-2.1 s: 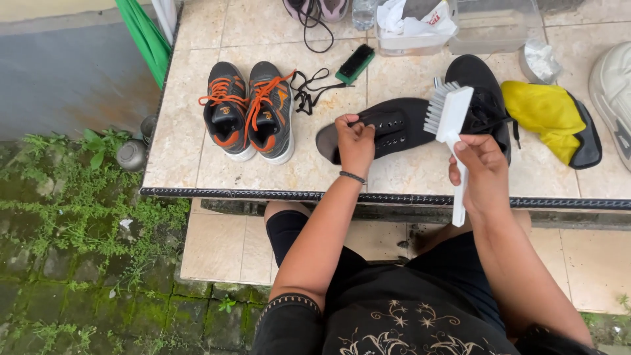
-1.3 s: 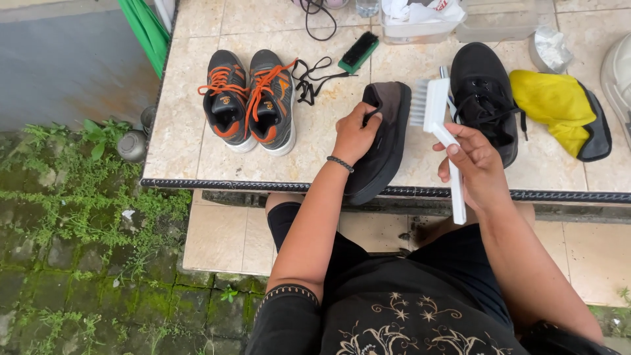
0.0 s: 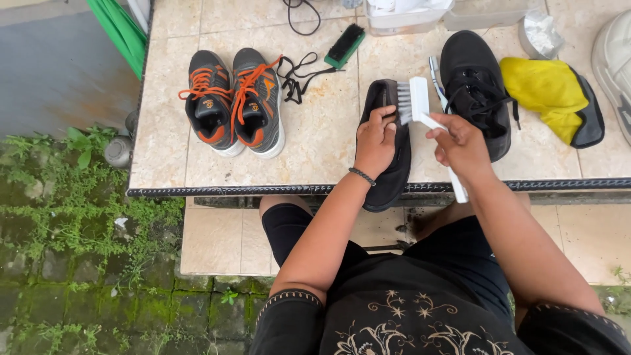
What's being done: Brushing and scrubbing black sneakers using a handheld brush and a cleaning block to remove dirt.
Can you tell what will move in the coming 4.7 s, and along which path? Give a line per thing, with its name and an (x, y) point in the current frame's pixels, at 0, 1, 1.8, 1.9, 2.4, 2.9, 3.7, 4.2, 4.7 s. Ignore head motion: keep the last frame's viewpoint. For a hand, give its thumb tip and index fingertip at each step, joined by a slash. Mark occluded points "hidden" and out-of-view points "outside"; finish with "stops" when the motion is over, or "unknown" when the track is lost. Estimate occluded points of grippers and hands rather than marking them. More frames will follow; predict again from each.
white long-handled scrub brush: (435, 128) (433, 144) (435, 159) (434, 152) (433, 152) (435, 148) (426, 157) (433, 158) (445, 119)
left hand: (390, 124)/(393, 107) (386, 130)/(384, 102) (387, 131)/(384, 101) (387, 132)/(386, 101) (384, 131)/(380, 101) stops
right hand: (437, 130)/(433, 116) (435, 148)/(431, 132) (436, 163)/(432, 147) (435, 156)/(432, 139) (435, 158)/(433, 140) (441, 154)/(435, 136) (428, 167)/(428, 147) (437, 168)/(434, 148) (442, 129)/(445, 108)

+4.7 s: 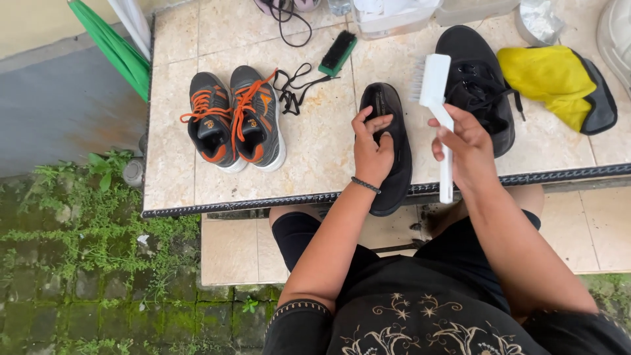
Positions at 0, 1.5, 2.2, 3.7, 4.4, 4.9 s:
white long-handled scrub brush: (443, 119) (422, 116) (480, 2) outside (418, 124) (431, 159)
right hand: (440, 129)/(442, 108) (426, 122)/(423, 104) outside outside (421, 136)/(419, 115) (435, 170)/(432, 151)

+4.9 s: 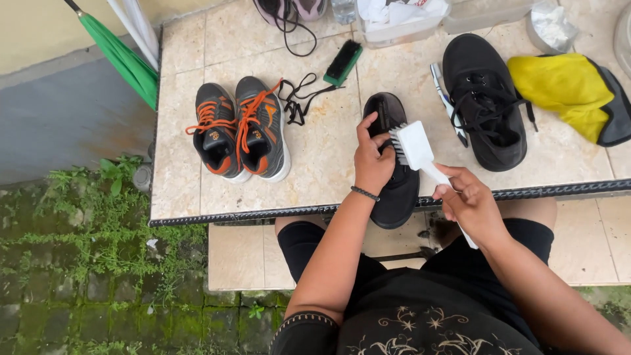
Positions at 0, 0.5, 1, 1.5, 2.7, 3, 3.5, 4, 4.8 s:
white long-handled scrub brush: (436, 175) (433, 160) (436, 136) (456, 167) (430, 125) (438, 169) (429, 153) (421, 114) (430, 137)
left hand: (387, 151)/(375, 115) (382, 151)/(370, 116) (382, 151)/(375, 115) (391, 143)/(384, 109) (381, 142)/(378, 107) stops
right hand: (440, 186)/(437, 166) (437, 171)/(433, 152) (439, 146)/(437, 128) (463, 182)/(458, 159) (436, 137)/(429, 116) (447, 182)/(438, 161) (437, 165)/(429, 143) (427, 125)/(421, 105) (436, 146)/(427, 127)

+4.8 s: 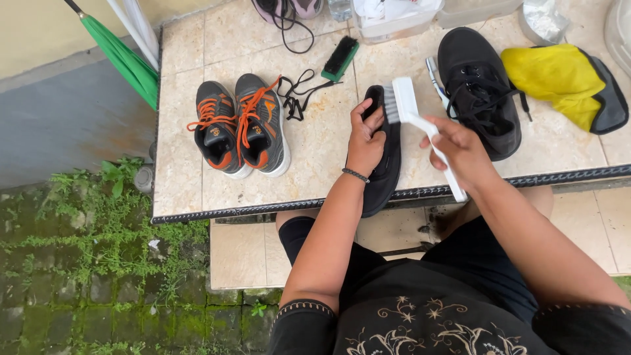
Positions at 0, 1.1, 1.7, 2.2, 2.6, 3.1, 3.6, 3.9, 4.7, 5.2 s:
white long-handled scrub brush: (429, 129) (423, 106) (422, 110) (436, 147) (417, 136) (426, 129) (500, 11) outside outside outside
right hand: (435, 138)/(425, 119) (430, 115)/(422, 97) (430, 120)/(423, 102) (445, 159)/(436, 136) (422, 148)/(417, 124) (430, 138)/(424, 117) (493, 17)/outside (486, 3)/outside outside outside

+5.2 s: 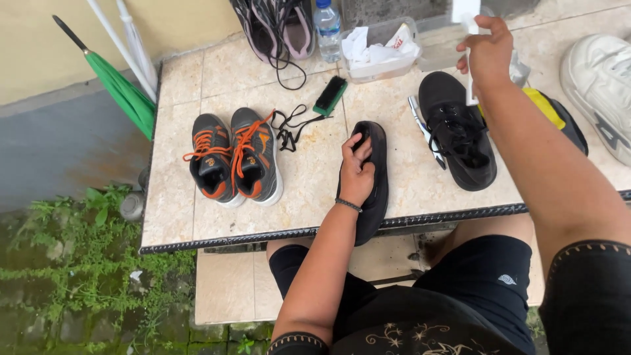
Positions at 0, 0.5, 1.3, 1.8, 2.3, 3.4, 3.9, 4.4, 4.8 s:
white long-handled scrub brush: (470, 32) (409, 139) (408, 134) (412, 133) (415, 140) (422, 149) (417, 164) (411, 174) (397, 150)
left hand: (368, 163)/(362, 138) (373, 157)/(362, 131) (369, 162)/(364, 129) (369, 160)/(365, 128) (369, 160)/(365, 128) (367, 162)/(365, 130) (369, 157)/(364, 129) (357, 149)/(363, 129) (346, 145)/(357, 127)
right hand: (472, 44)/(475, 22) (417, 148)/(412, 131) (414, 144)/(409, 126) (417, 141)/(413, 125) (422, 147)/(415, 130) (431, 157)/(424, 139) (430, 170)/(420, 154) (420, 181)/(410, 166) (405, 154)/(398, 140)

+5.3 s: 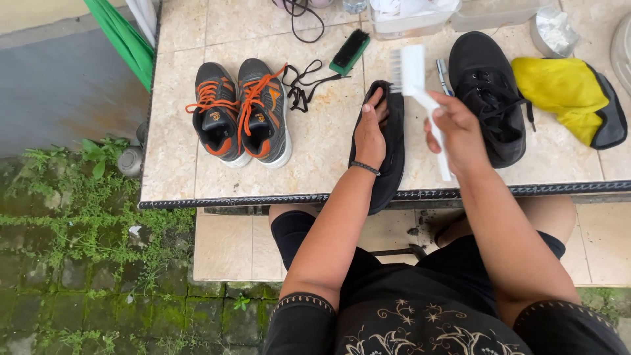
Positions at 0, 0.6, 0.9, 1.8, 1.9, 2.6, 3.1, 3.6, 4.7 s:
white long-handled scrub brush: (428, 104) (427, 107) (428, 149) (443, 127) (435, 105) (428, 106) (437, 143) (433, 158) (450, 163)
left hand: (364, 105)/(380, 88) (361, 107)/(374, 88) (362, 107)/(374, 88) (363, 108)/(374, 86) (362, 108)/(374, 87) (362, 107)/(372, 84) (363, 108)/(371, 85) (360, 108)/(369, 87) (370, 113)/(372, 108)
right hand: (438, 112)/(431, 94) (436, 116)/(431, 100) (437, 157)/(429, 141) (452, 135)/(446, 117) (442, 114)/(437, 96) (437, 115)/(430, 98) (448, 149)/(438, 133) (442, 165)/(430, 148) (458, 170)/(448, 154)

